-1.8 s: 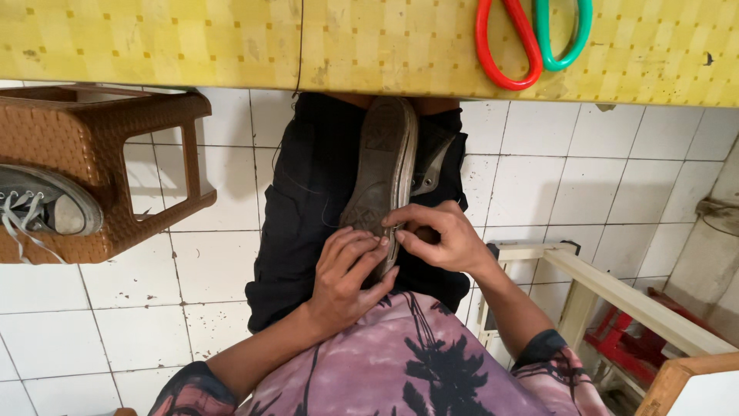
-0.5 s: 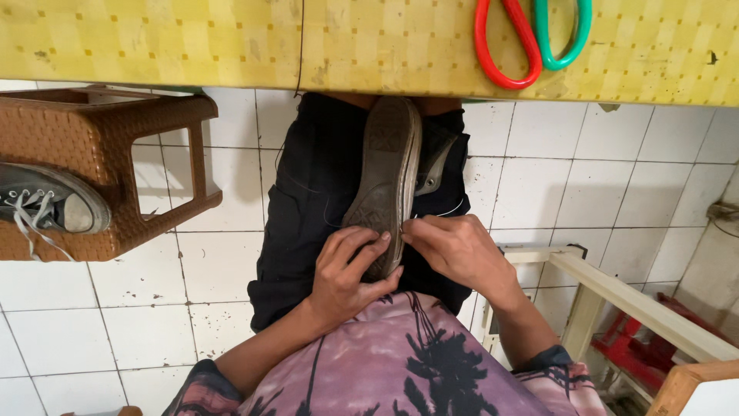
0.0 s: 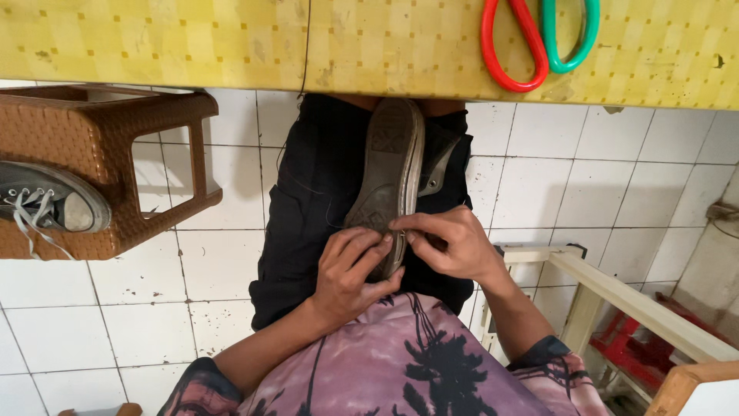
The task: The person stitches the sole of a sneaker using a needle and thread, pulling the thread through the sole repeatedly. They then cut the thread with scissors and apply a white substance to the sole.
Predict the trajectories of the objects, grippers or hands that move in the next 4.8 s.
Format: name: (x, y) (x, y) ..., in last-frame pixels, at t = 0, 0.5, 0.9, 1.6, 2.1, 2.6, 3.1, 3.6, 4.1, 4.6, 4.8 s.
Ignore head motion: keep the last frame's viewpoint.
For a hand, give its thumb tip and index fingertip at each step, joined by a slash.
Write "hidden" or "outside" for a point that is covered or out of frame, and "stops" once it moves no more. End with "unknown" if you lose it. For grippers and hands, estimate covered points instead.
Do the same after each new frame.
wooden-handled stitching awl: (428, 239) (430, 236) hidden hidden hidden (465, 243) (427, 268) (453, 277) hidden hidden hidden
piece of white thread: (451, 216) (451, 216) (451, 216) (451, 216) (451, 216) (451, 216) (451, 216) (451, 216) (455, 221) (496, 207) (452, 220)
dark brown thread: hidden hidden hidden (317, 213) (318, 206) (325, 204) (332, 209) (335, 214) (335, 218) (327, 217) (329, 216)
left hand: (402, 263)/(392, 242) (397, 257)/(393, 243) (378, 250)/(381, 251) (385, 249)/(392, 252) (409, 258)/(410, 218) (413, 255)/(415, 220) (388, 242)/(397, 235) (382, 242)/(399, 238) (381, 244)/(400, 233) (364, 242)/(380, 227) (362, 241)/(379, 228)
right hand: (408, 235)/(391, 227) (410, 234)/(396, 213) (419, 238)/(418, 237) (414, 236)/(422, 249) (419, 238)/(419, 243) (473, 245)/(478, 236) (434, 256)/(423, 268) (436, 279)/(417, 230) (423, 276)/(414, 244) (575, 198)/(582, 181) (582, 201)/(580, 193)

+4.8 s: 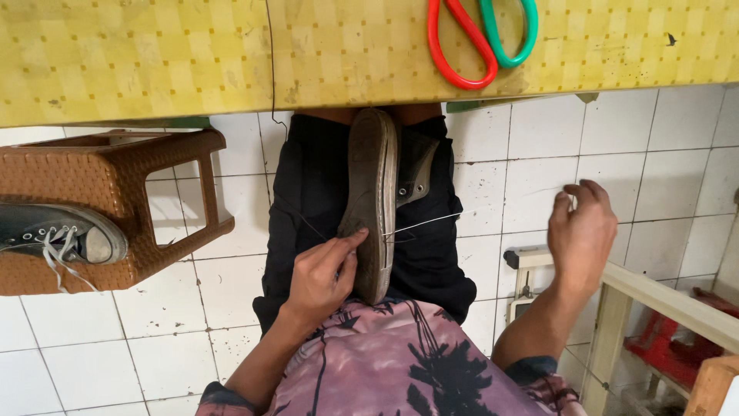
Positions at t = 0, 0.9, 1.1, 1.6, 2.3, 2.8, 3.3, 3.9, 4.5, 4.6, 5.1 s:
wooden-handled stitching awl: hidden hidden hidden hidden hidden hidden (418, 266) (422, 263) (411, 247) (411, 247) (410, 241)
dark brown thread: (312, 225) (319, 240) (330, 256) (302, 214) (298, 215) (298, 222) stops
left hand: (350, 249)/(364, 235) (282, 231)/(294, 240) (302, 272)/(295, 288) (371, 244)/(381, 236) (359, 253)/(374, 244) (376, 274)/(360, 252) (385, 273)/(367, 254) (386, 270)/(369, 252) (385, 267)/(376, 256) stops
right hand: (565, 193)/(562, 185) (370, 258)/(395, 272) (378, 252)/(384, 237) (374, 247)/(396, 257) (376, 242)/(392, 252) (427, 243)/(429, 221) (398, 259)/(386, 250) (401, 250)/(387, 244) (395, 246)/(368, 225) (392, 241)/(366, 233) (387, 244)/(370, 238)

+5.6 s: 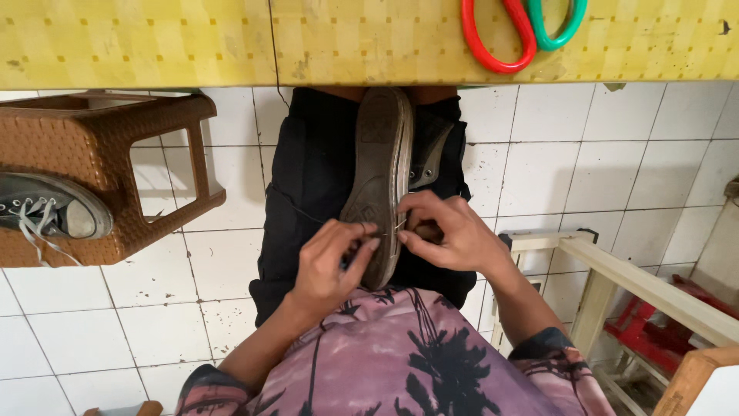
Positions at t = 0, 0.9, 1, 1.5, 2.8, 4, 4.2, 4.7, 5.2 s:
wooden-handled stitching awl: (424, 231) hidden hidden hidden (438, 272) (457, 262) (454, 271) (449, 263) (444, 256)
piece of white thread: (438, 202) (438, 202) (438, 202) (438, 202) (438, 202) (438, 202) (438, 202) (438, 202) (421, 217)
dark brown thread: (305, 211) (308, 218) (309, 222) hidden (303, 225) (316, 220) (307, 226) (300, 233) (296, 233)
left hand: (377, 239)/(376, 233) (381, 247)/(380, 240) (375, 245)/(368, 240) (403, 256)/(405, 211) (341, 295)/(331, 320) (397, 265)/(408, 253) (378, 253)/(392, 245) (375, 247)/(386, 242) (373, 245)/(380, 243)
right hand: (405, 233)/(395, 212) (403, 234)/(410, 241) (408, 234)/(403, 237) (415, 235)/(396, 232) (454, 249)/(448, 255) (464, 230)/(454, 233) (459, 280)/(435, 245) (422, 252)/(418, 246) (413, 248)/(415, 243)

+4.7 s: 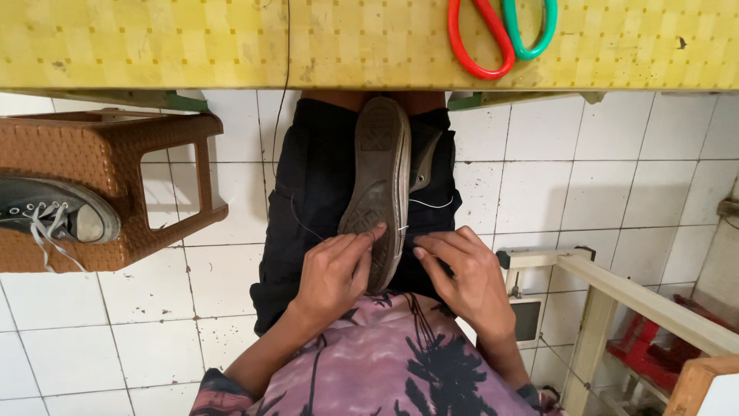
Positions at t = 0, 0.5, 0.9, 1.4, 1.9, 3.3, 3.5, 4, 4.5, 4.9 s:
dark high-top sneaker with brown sole: (378, 194) (376, 194) (375, 194) (373, 195) (375, 194) (373, 193) (375, 193) (412, 218) (437, 264) (467, 243)
piece of white thread: (432, 206) (416, 219) (452, 236) (408, 234) (442, 231) (439, 232) (446, 234) (429, 202) (441, 225) (457, 161)
dark brown thread: (303, 224) (297, 230) (289, 226) (294, 224) (313, 213) (321, 230) (312, 237) outside stops
left hand: (372, 243)/(382, 239) (370, 241)/(376, 240) (367, 237)/(370, 235) (367, 233)/(368, 233) (275, 203)/(288, 226) (363, 259)/(376, 251) (364, 253)/(379, 243) (357, 237)/(353, 266) (355, 246)/(356, 201) (395, 266)/(409, 160)
right hand: (416, 249)/(413, 243) (408, 246)/(410, 242) (511, 242)/(509, 240) (379, 248)/(402, 228) (380, 247)/(403, 266) (380, 240)/(393, 250) (379, 244)/(395, 241) (416, 248)/(422, 208) (465, 273)/(435, 251) (508, 190)/(444, 181)

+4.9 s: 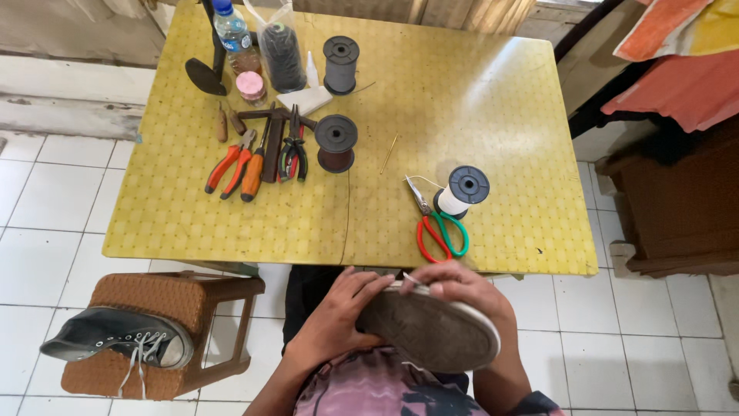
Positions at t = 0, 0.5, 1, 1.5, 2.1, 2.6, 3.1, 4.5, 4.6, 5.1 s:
dark high-top sneaker with brown sole: (427, 327) (389, 244) (385, 222) (375, 216) (370, 212) (372, 210) (379, 204) (354, 219) (357, 217) (348, 215)
scissors with red and green handles: (433, 220) (433, 220) (433, 220) (433, 220) (433, 220) (433, 220) (433, 220) (429, 188) (430, 187) (430, 204)
piece of white thread: (412, 280) (371, 241) (374, 200) (361, 180) (348, 171) (352, 173) (366, 171) (346, 186) (351, 191) (344, 185)
left hand: (388, 342)/(391, 280) (390, 271)/(367, 226) (389, 232)/(377, 209) (369, 213)/(376, 204) (354, 198)/(370, 204) (364, 203)/(370, 196) (393, 235)/(364, 201) (352, 194)/(346, 169) (355, 199)/(346, 178) (350, 189)/(343, 168)
right hand: (432, 291)/(407, 289) (406, 214)/(410, 183) (389, 200)/(406, 157) (384, 192)/(405, 153) (388, 189)/(398, 156) (390, 186)/(396, 154) (374, 209)/(392, 151) (433, 198)/(447, 178) (428, 205)/(440, 180) (433, 219)/(442, 184)

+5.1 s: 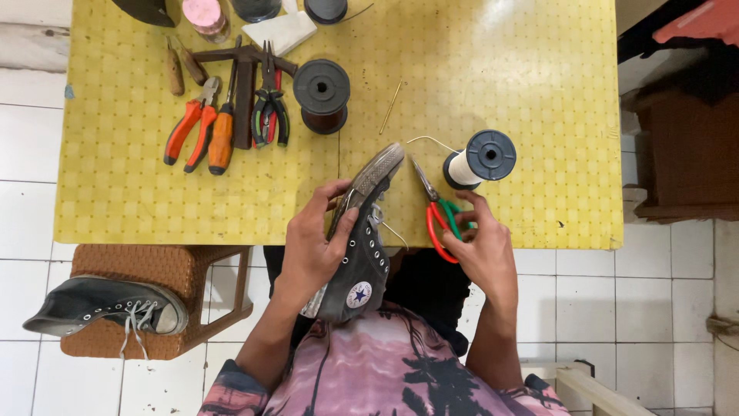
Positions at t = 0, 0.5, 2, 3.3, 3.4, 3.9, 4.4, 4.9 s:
dark high-top sneaker with brown sole: (353, 239) (357, 242) (363, 239) (368, 231) (372, 232) (377, 234) (383, 232) (386, 231)
scissors with red and green handles: (440, 210) (405, 262) (403, 262) (396, 265) (397, 268) (424, 276) (435, 280) (432, 277)
piece of white thread: (349, 201) (362, 202) (361, 196) (370, 207) (368, 204) hidden hidden hidden
dark brown thread: (338, 159) (338, 159) (338, 159) (338, 159) (338, 159) (338, 159) (358, 217) (362, 220)
left hand: (356, 209)/(348, 183) (366, 210)/(358, 187) (357, 195)/(354, 200) (363, 203)/(365, 207) (374, 203)/(370, 196) (400, 204)/(400, 197) (406, 208)/(405, 209) (410, 209)/(408, 209)
right hand: (445, 235)/(457, 196) (433, 263)/(379, 254) (421, 251)/(375, 264) (414, 258)/(372, 261) (415, 264)/(374, 265) (446, 274)/(402, 273) (457, 277)/(414, 280) (453, 269)/(409, 273)

